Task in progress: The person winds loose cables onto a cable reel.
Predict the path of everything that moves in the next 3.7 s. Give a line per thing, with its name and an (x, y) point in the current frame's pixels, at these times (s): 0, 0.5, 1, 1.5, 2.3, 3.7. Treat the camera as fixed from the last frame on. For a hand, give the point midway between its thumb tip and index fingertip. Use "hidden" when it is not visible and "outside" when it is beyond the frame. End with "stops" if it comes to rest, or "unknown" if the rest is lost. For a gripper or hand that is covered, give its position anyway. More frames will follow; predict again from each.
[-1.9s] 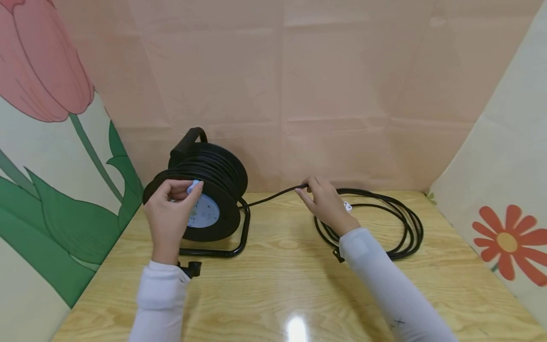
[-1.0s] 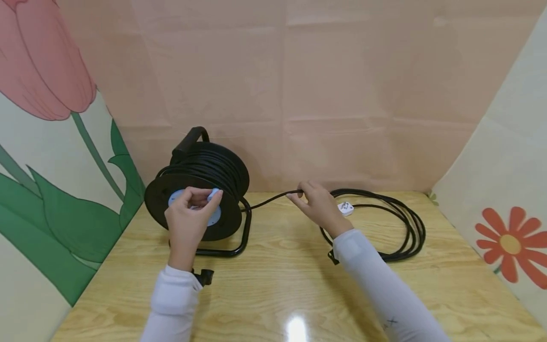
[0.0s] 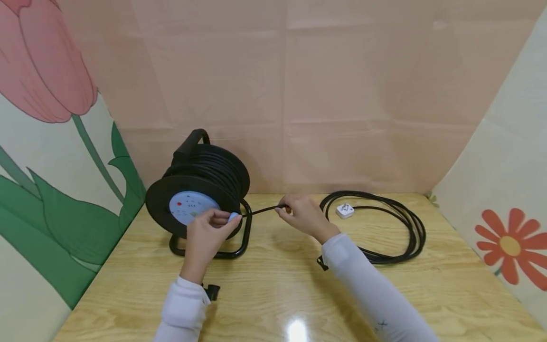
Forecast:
left hand: (250, 217) (250, 227) (247, 233) (243, 237) (244, 236) (240, 240)
right hand: (291, 211) (285, 217) (284, 220) (298, 235) (338, 232) (415, 224)

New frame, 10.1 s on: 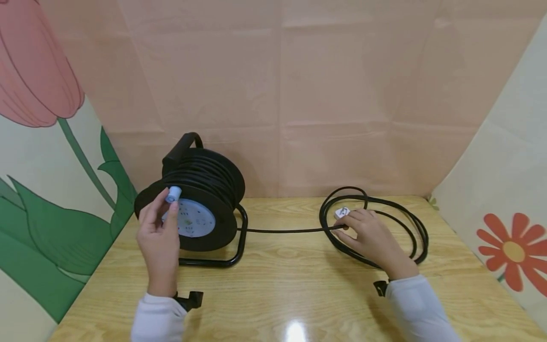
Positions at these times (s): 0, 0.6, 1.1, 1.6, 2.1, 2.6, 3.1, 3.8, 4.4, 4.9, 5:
left hand: (186, 198) (202, 200) (215, 206) (231, 211) (241, 219) (247, 230) (239, 242) (235, 250) (221, 255) (207, 256) (205, 256)
right hand: (349, 229) (346, 233) (342, 238) (334, 244) (322, 249) (310, 229) (297, 225) (287, 226) (282, 231) (275, 234) (273, 235)

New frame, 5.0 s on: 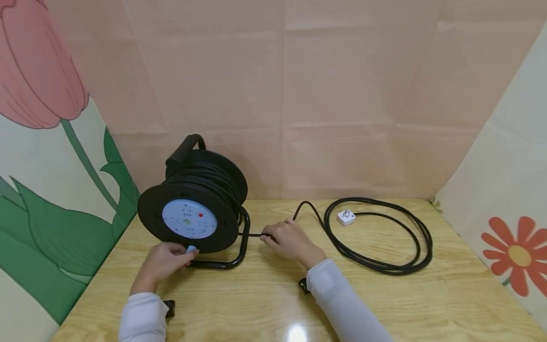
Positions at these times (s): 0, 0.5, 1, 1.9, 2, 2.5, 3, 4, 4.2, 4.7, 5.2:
black cable with white plug: (368, 233) (368, 234) (370, 234) (378, 237) (381, 237) (379, 233) (378, 232) (376, 228) (376, 228) (374, 229) (372, 232)
left hand: (207, 257) (196, 254) (191, 252) (186, 249) (188, 249) (187, 249) (183, 244) (164, 228) (161, 225) (156, 219) (156, 211)
right hand: (275, 237) (279, 236) (277, 246) (330, 228) (340, 234) (397, 243) (415, 242) (405, 234) (404, 234) (393, 236) (382, 240)

